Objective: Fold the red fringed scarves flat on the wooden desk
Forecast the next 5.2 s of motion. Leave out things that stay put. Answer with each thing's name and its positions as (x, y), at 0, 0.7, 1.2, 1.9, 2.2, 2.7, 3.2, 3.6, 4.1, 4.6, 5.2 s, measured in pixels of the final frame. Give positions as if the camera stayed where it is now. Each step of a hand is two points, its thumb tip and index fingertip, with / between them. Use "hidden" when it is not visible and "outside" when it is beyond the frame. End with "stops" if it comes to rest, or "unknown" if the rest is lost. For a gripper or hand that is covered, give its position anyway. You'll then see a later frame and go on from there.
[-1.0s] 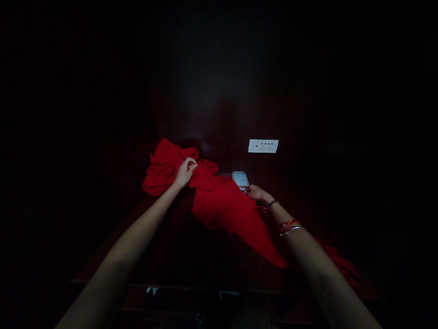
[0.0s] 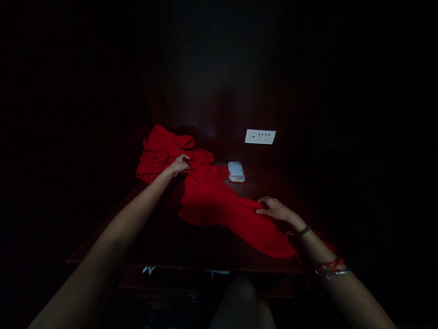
red fringed scarf: (236, 212) (235, 214) (232, 218) (250, 203) (248, 203) (245, 203) (243, 205) (242, 205) (241, 205) (241, 205) (240, 225)
left hand: (188, 168)/(190, 160) (195, 174)/(193, 178) (195, 168)/(193, 171) (226, 175)/(228, 177) (212, 198)/(214, 175) (201, 193)/(202, 183) (194, 184)/(194, 183) (191, 193)/(196, 188) (191, 195)/(198, 188) (196, 186)/(196, 187) (201, 170)/(198, 172)
right hand: (257, 211)/(256, 208) (255, 214)/(254, 210) (243, 209)/(241, 196) (276, 214)/(268, 208) (246, 218)/(247, 201) (243, 222)/(241, 212) (245, 222)/(242, 217) (244, 222)/(241, 215) (242, 226)/(238, 214) (258, 193)/(259, 186) (269, 229)/(268, 224)

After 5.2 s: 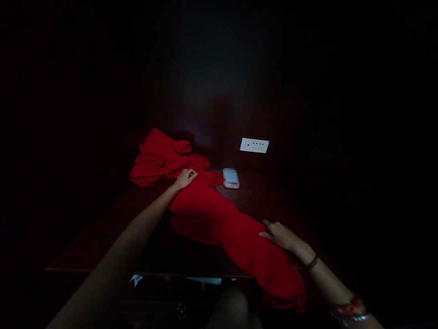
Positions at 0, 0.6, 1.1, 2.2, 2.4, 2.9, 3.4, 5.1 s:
red fringed scarf: (233, 230) (226, 224) (229, 225) (230, 240) (231, 236) (244, 205) (227, 215) (224, 218)
left hand: (196, 175)/(193, 176) (203, 174)/(203, 170) (195, 196)/(188, 190) unknown
right hand: (261, 234)/(261, 230) (221, 197)/(223, 187) (229, 195)/(227, 188) (236, 210)/(238, 196) (234, 212)/(235, 201) (252, 194)/(249, 191) (224, 201)/(224, 199) (230, 180)/(233, 176)

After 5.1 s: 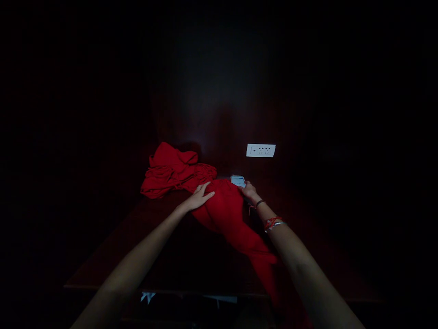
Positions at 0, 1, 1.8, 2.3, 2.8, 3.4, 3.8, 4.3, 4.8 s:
red fringed scarf: (236, 228) (253, 220) (250, 222) (255, 225) (255, 225) (245, 223) (248, 233) (258, 229) (255, 230)
left hand: (213, 193)/(211, 184) (217, 176)/(213, 180) (190, 206)/(191, 194) (199, 219)/(199, 204) (201, 221)/(202, 205) (199, 216)/(205, 206) (202, 194)/(196, 183) (201, 215)/(200, 204) (193, 230)/(200, 210)
right hand: (238, 187)/(241, 183) (278, 206)/(278, 209) (244, 237)/(235, 221) (245, 236)/(237, 222) (245, 234)/(242, 219) (262, 221)/(262, 214) (262, 224)/(257, 209) (241, 253)/(235, 253) (233, 252)/(231, 254)

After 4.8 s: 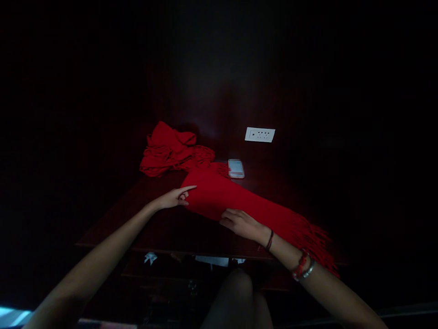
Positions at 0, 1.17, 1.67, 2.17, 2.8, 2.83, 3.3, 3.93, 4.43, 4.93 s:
red fringed scarf: (246, 206) (239, 210) (242, 156) (233, 204) (244, 206) (244, 206) (247, 209) (244, 204) (239, 194) (238, 198)
left hand: (189, 205)/(197, 188) (197, 181)/(195, 175) (201, 156)/(203, 148) (179, 186)/(182, 182) (174, 198)/(180, 196) (174, 198)/(180, 196) (179, 199)/(182, 185) (186, 195)/(179, 179) (193, 165)/(196, 155) (196, 173)/(196, 174)
right hand: (225, 223)/(223, 225) (240, 196)/(243, 187) (265, 171)/(260, 166) (239, 214)/(237, 208) (224, 218)/(218, 213) (225, 215)/(220, 210) (198, 214)/(204, 195) (219, 182)/(218, 184) (236, 173)/(238, 168) (238, 186)/(235, 172)

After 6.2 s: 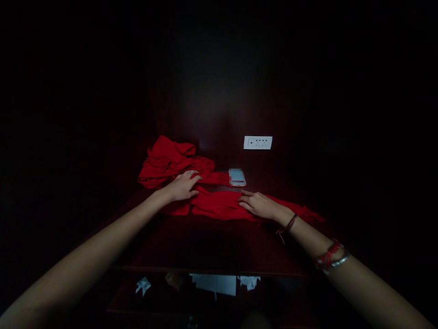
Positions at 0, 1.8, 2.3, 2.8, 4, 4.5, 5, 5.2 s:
red fringed scarf: (229, 206) (219, 193) (218, 196) (229, 202) (221, 210) (216, 202) (216, 205) (219, 209)
left hand: (199, 192)/(203, 181) (173, 182)/(172, 177) (186, 191)/(184, 173) (192, 203)/(194, 183) (184, 205)/(187, 193) (157, 205)/(163, 200) unknown
right hand: (242, 204)/(241, 204) (291, 188)/(290, 186) (245, 199)/(244, 182) (307, 187)/(312, 180) (264, 221)/(255, 202) (292, 218)/(283, 199) (306, 186)/(301, 182) (299, 195)/(300, 185)

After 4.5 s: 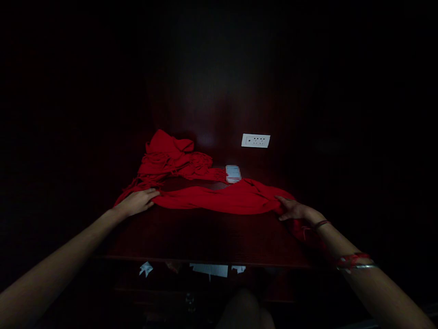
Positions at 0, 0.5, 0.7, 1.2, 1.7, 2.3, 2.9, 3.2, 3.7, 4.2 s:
red fringed scarf: (212, 199) (212, 201) (214, 204) (207, 204) (188, 204) (193, 204) (205, 207) (208, 207) (210, 210) (199, 206)
right hand: (280, 215)/(274, 197) (296, 186)/(292, 182) (289, 194)/(291, 184) (285, 171)/(285, 171) unknown

